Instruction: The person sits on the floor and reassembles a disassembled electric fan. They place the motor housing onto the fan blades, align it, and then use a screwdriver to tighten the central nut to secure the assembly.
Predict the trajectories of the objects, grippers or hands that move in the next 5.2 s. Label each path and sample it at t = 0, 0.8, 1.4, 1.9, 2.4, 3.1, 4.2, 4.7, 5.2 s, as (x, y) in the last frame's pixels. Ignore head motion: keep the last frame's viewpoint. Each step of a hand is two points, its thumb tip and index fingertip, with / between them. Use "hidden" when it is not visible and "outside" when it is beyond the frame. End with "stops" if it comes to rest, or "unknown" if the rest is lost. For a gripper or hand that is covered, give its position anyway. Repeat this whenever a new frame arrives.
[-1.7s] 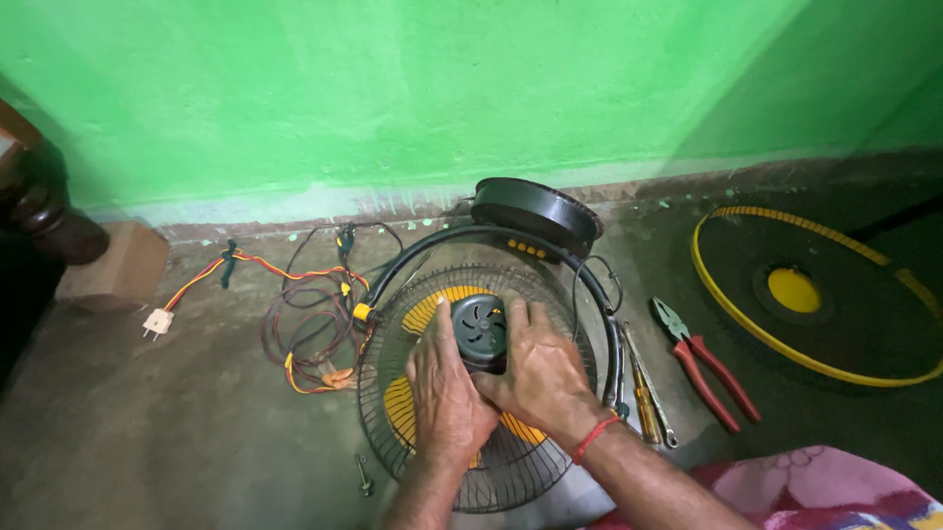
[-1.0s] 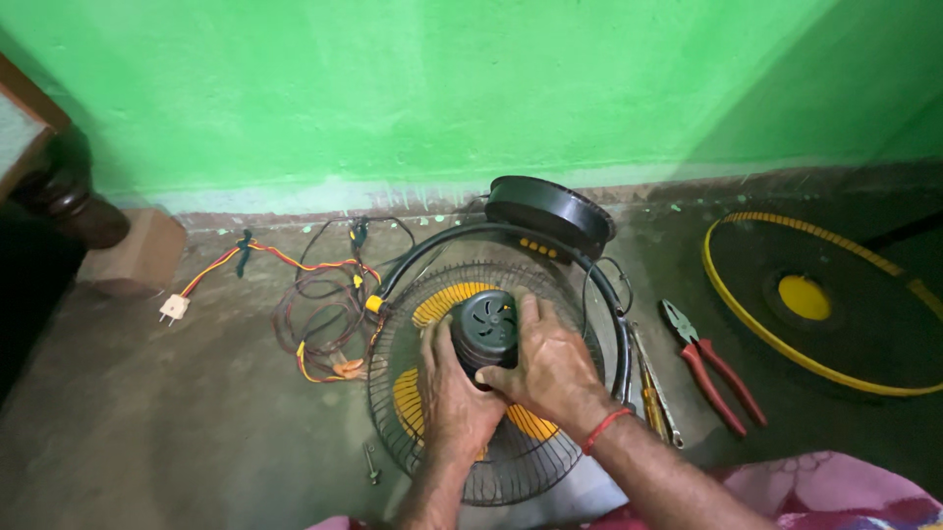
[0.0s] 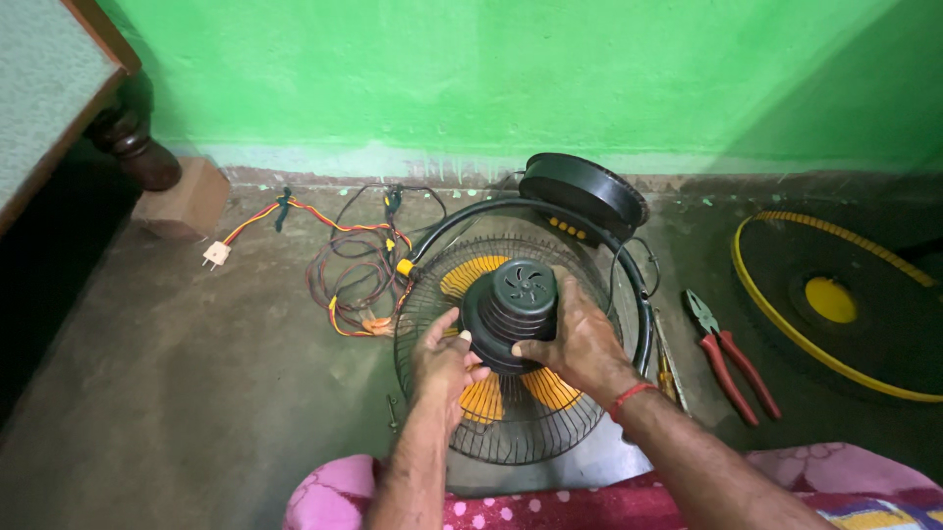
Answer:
black ribbed motor housing: (510, 314) (509, 312) (512, 312) (520, 265) (540, 234) (550, 230) (559, 225) (558, 229) (546, 242)
left hand: (465, 335)/(456, 312) (466, 334)/(462, 312) (473, 334)/(460, 308) (474, 324)/(440, 266) (496, 330)/(492, 298) (556, 332)/(522, 276) (550, 322)/(520, 283) (550, 317)/(522, 277) (546, 314)/(517, 260)
right hand: (518, 351)/(553, 266) (519, 350)/(547, 268) (512, 339)/(552, 262) (518, 285)/(574, 227) (547, 234)/(583, 217) (559, 228)/(589, 219) (573, 223)/(597, 219) (570, 226)/(603, 215) (553, 247)/(591, 222)

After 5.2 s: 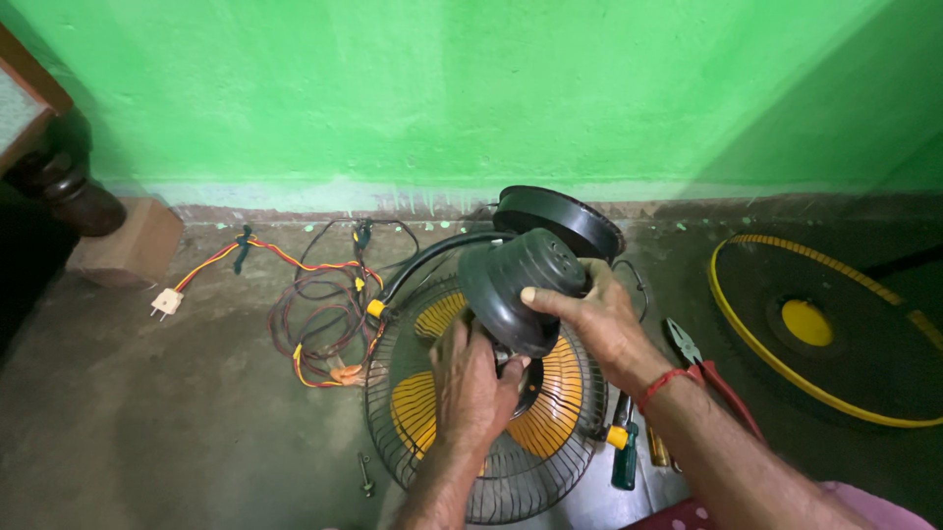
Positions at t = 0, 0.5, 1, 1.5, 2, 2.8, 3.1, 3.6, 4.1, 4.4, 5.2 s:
black ribbed motor housing: (520, 289) (505, 305) (491, 329) (496, 347) (490, 352) stops
left hand: (524, 364)/(491, 307) (520, 361)/(482, 313) (514, 375)/(444, 339) (476, 408)/(427, 353) (503, 411)/(440, 333) (513, 415)/(439, 334) (510, 415)/(439, 333) (508, 418)/(441, 332) (510, 415)/(441, 338) (500, 407)/(440, 341) (500, 408)/(439, 342)
right hand: (528, 297)/(565, 264) (512, 316)/(554, 274) (492, 347)/(538, 289) (494, 369)/(546, 301) (486, 385)/(526, 308) (490, 397)/(529, 306) (490, 402)/(513, 288) (491, 403)/(518, 290) stops

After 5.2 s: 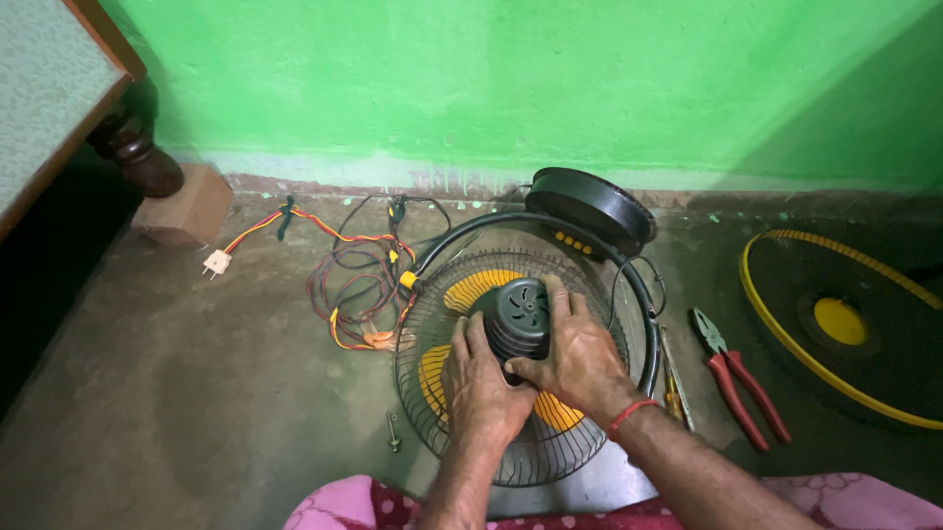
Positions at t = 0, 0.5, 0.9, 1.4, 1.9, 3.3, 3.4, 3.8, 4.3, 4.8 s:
black ribbed motor housing: (516, 327) (514, 326) (515, 325) (514, 326) (515, 325) (568, 265) (568, 265) (567, 265) (557, 275) (564, 272)
left hand: (529, 377)/(472, 311) (528, 374)/(472, 309) (529, 373)/(471, 309) (546, 377)/(473, 310) (542, 379)/(472, 311) (560, 353)/(529, 288) (561, 347)/(533, 286) (555, 334)/(521, 290) (553, 338)/(493, 267) (556, 330)/(474, 277)
right hand: (514, 372)/(553, 270) (511, 370)/(553, 270) (513, 371)/(551, 270) (517, 363)/(546, 276) (506, 353)/(545, 273) (586, 244)/(589, 250) (584, 242)/(585, 248) (583, 247)/(592, 245) (573, 261)/(603, 246) (583, 258)/(594, 251)

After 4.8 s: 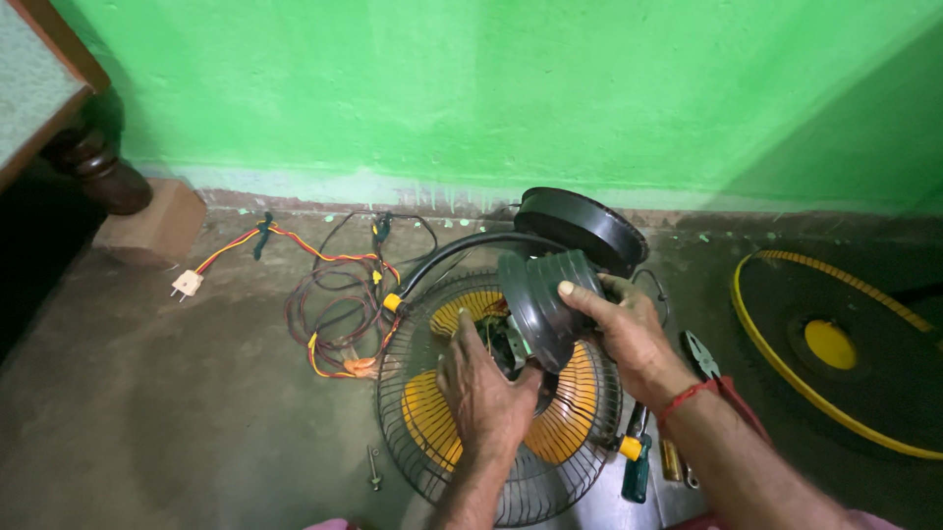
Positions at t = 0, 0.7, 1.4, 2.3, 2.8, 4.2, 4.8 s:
black ribbed motor housing: (550, 302) (535, 313) (508, 338) (498, 358) stops
left hand: (542, 362)/(457, 306) (539, 364)/(458, 311) (536, 367)/(468, 330) (458, 385)/(443, 353) (474, 393)/(443, 353) (490, 417)/(442, 355) (482, 410)/(443, 354)
right hand: (570, 290)/(580, 279) (552, 292)/(551, 278) (510, 339)/(528, 285) (490, 385)/(535, 295) (488, 386)/(534, 296) (486, 393)/(535, 309) (485, 395)/(535, 315)

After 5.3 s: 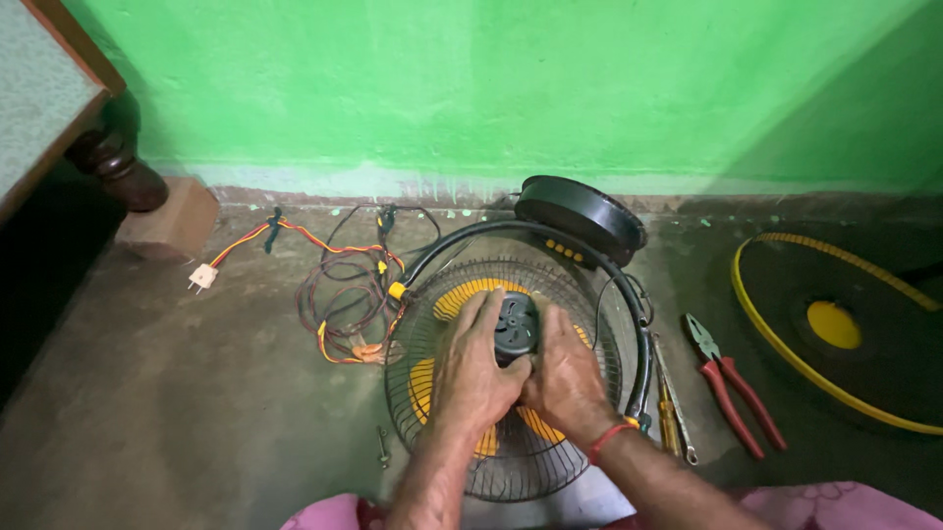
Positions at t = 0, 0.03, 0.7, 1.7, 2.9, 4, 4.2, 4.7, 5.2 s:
black ribbed motor housing: (510, 333) (512, 333) (513, 332) (515, 334) (548, 363) (543, 321) stops
left hand: (524, 362)/(494, 287) (526, 361)/(494, 286) (527, 362)/(500, 287) (532, 359)/(496, 284) (542, 373)/(486, 305) (608, 496)/(610, 422) (593, 489)/(602, 418) (586, 479)/(600, 408) (569, 458)/(584, 390)
right hand: (521, 365)/(534, 296) (521, 366)/(535, 297) (516, 378)/(539, 304) (523, 379)/(532, 295) (678, 383)/(673, 370) (753, 364)/(755, 358) (761, 357)/(759, 354) (750, 361)/(751, 353) (713, 372)/(705, 369)

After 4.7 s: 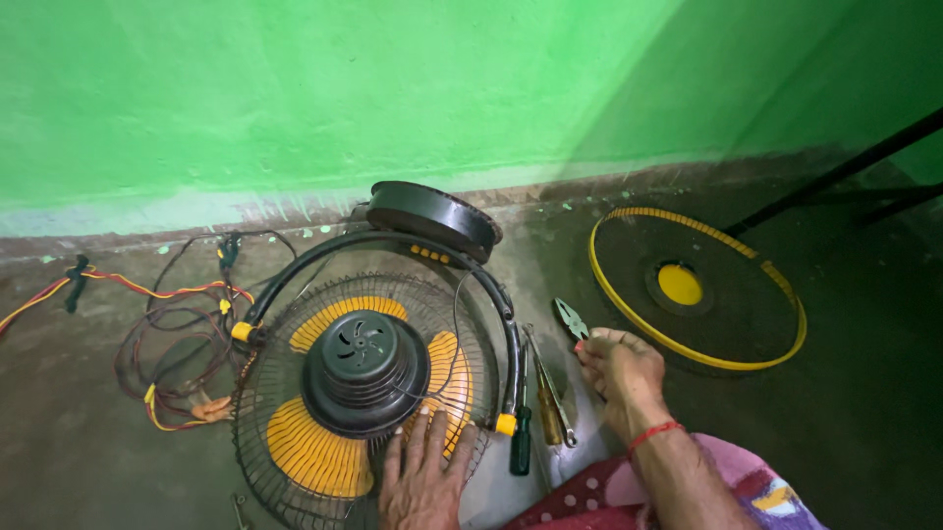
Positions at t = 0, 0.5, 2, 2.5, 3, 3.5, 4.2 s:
fan with wire grille and yellow blades: (364, 403) (364, 403) (362, 389) (364, 383) (362, 379) (367, 375) (362, 384)
left hand: (462, 495)/(468, 418) (445, 477)/(451, 403) (313, 474)/(328, 493) (308, 481)/(349, 489) (369, 470)/(408, 473) (372, 468)/(403, 474) (362, 486)/(385, 492)
right hand: (592, 342)/(592, 335) (565, 358)/(559, 357) (503, 374)/(495, 395) (506, 371)/(503, 380) (522, 364)/(503, 378) (470, 431)/(465, 421) (466, 441)/(449, 433)

